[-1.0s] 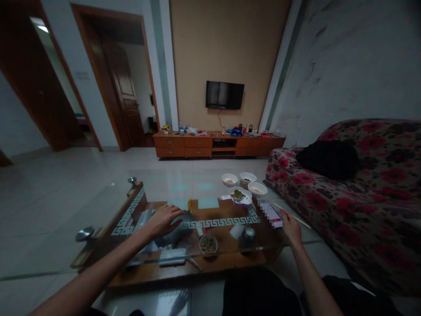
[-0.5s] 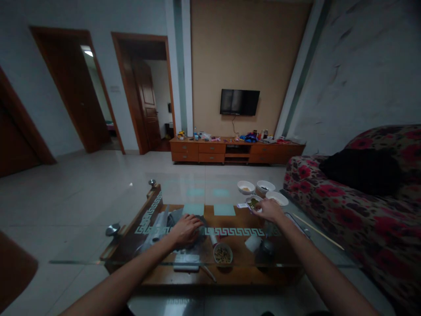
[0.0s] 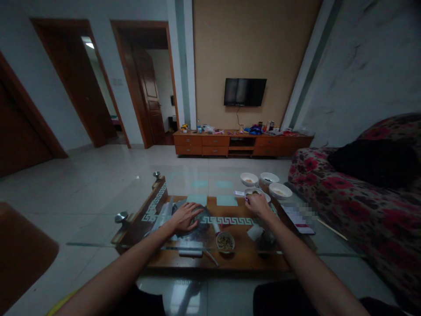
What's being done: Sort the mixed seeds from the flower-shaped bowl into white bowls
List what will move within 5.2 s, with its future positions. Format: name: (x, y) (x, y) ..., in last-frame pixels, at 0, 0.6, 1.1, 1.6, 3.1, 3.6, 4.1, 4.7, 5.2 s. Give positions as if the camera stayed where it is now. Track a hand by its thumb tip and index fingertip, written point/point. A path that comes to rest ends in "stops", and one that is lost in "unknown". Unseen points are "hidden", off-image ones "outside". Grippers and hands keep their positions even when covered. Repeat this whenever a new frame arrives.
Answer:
flower-shaped bowl of seeds: (258, 196) (223, 204) (218, 205) stops
white bowl: (280, 191) (280, 191) (280, 189) (277, 193) (200, 206) (200, 202) (204, 200) (208, 194) (219, 188)
left hand: (197, 222)/(203, 211) (198, 221)/(202, 199) (198, 207)/(199, 203) (195, 208)/(196, 204) (186, 209)/(181, 199) (186, 209)/(182, 199) (185, 209)/(182, 199) (186, 209)/(182, 199) (194, 228)/(192, 220)
right hand: (247, 201)/(248, 201) (207, 217)/(207, 211) (274, 200)/(276, 189) (278, 200)/(274, 199) (212, 215)/(206, 211) (209, 211)/(206, 209) (210, 209)/(210, 209) (213, 198)/(213, 199) (223, 193)/(225, 196)

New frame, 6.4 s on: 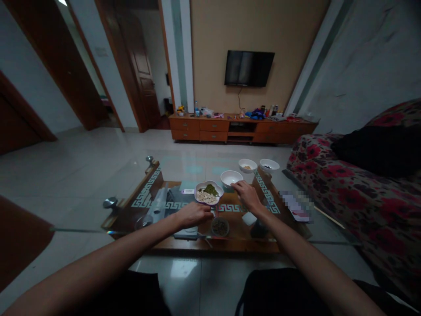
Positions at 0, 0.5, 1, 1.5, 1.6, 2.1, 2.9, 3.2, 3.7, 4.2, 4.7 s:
white bowl: (231, 179) (230, 180) (224, 178) (223, 179) (223, 179) (223, 179) (216, 171) (214, 168) stops
left hand: (207, 218)/(210, 220) (209, 212)/(209, 213) (205, 196)/(205, 196) (205, 196)/(206, 195) (205, 195)/(208, 191) (205, 195)/(202, 181) (205, 199)/(202, 182) (192, 197)/(189, 180) (167, 190)/(165, 182) stops
right hand: (238, 190)/(230, 186) (238, 192)/(229, 187) (231, 190)/(223, 186) (237, 192)/(230, 176) (241, 190)/(238, 175) (239, 190)/(242, 176) (219, 177)/(229, 169) (219, 175)/(226, 173) (224, 183)/(225, 179) stops

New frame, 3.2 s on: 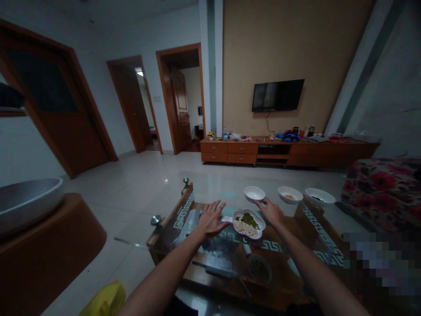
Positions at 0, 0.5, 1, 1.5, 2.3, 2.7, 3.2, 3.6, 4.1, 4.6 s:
white bowl: (290, 195) (290, 195) (290, 195) (290, 195) (290, 195) (290, 195) (291, 194) (285, 191) (266, 195) (242, 205)
left hand: (230, 223)/(226, 204) (204, 213)/(201, 204) (205, 212)/(201, 205) (204, 212)/(201, 205) (205, 212)/(202, 205) (204, 212)/(200, 205) (205, 212)/(201, 208) (205, 212)/(201, 207) (225, 206)/(218, 193) (243, 212)/(240, 207)
right hand: (257, 201)/(263, 199) (263, 212)/(263, 207) (262, 212)/(262, 207) (263, 212)/(263, 207) (263, 212)/(263, 207) (285, 210)/(285, 198) (284, 209)/(285, 203) (284, 212)/(283, 203) (267, 222)/(262, 210) (244, 239)/(237, 220)

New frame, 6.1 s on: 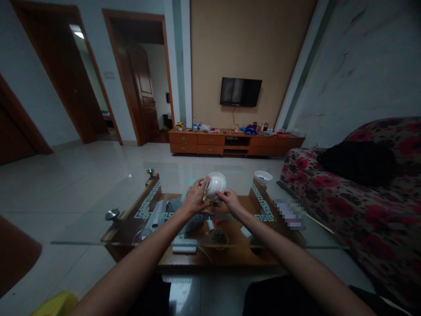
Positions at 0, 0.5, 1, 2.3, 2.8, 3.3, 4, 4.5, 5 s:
white bowl: (215, 185) (231, 187) (221, 188) (217, 187) stops
white bowl: (263, 176) (263, 176) (263, 176) (263, 176) (225, 184) (202, 197) (239, 168) (233, 178) (232, 180)
left hand: (209, 201)/(210, 178) (214, 221)/(217, 207) (211, 221)/(215, 210) (209, 214)/(213, 199) (191, 196)/(196, 189) (185, 196)/(188, 193) (215, 219)/(214, 207) (211, 222)/(216, 215) (208, 210)/(209, 209)
right hand: (216, 191)/(214, 194) (241, 199)/(236, 200) (229, 198)/(225, 199) (267, 184)/(265, 182) (236, 194)/(229, 195) (208, 206)/(207, 206) (241, 175)/(240, 175) (240, 187)/(235, 187) (240, 187)/(235, 180)

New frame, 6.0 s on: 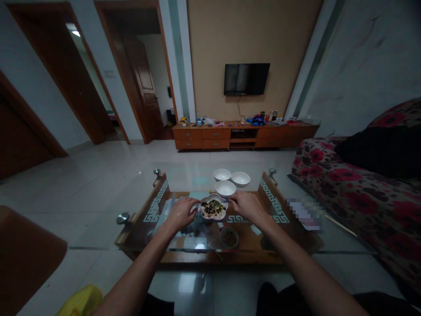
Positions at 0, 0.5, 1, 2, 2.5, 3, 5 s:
small blue tweezers: hidden (227, 211) (223, 202) (221, 203) (211, 203) (243, 179) (211, 204)
left hand: (196, 208)/(202, 203) (186, 207)/(193, 201) (185, 212)/(189, 206) (213, 250)/(214, 252) outside (220, 196)/(218, 188) outside/(307, 307)
right hand: (231, 199)/(230, 201) (230, 210)/(228, 213) (226, 203)/(225, 205) (223, 204)/(220, 203) (212, 209)/(210, 208) (241, 175)/(241, 182) (212, 204)/(210, 204)

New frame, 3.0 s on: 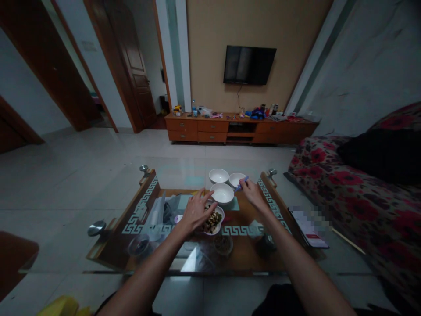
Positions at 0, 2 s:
small blue tweezers: (242, 183) (205, 210)
left hand: (215, 203)/(214, 192) outside
right hand: (240, 179)/(240, 185) (206, 212)/(203, 211)

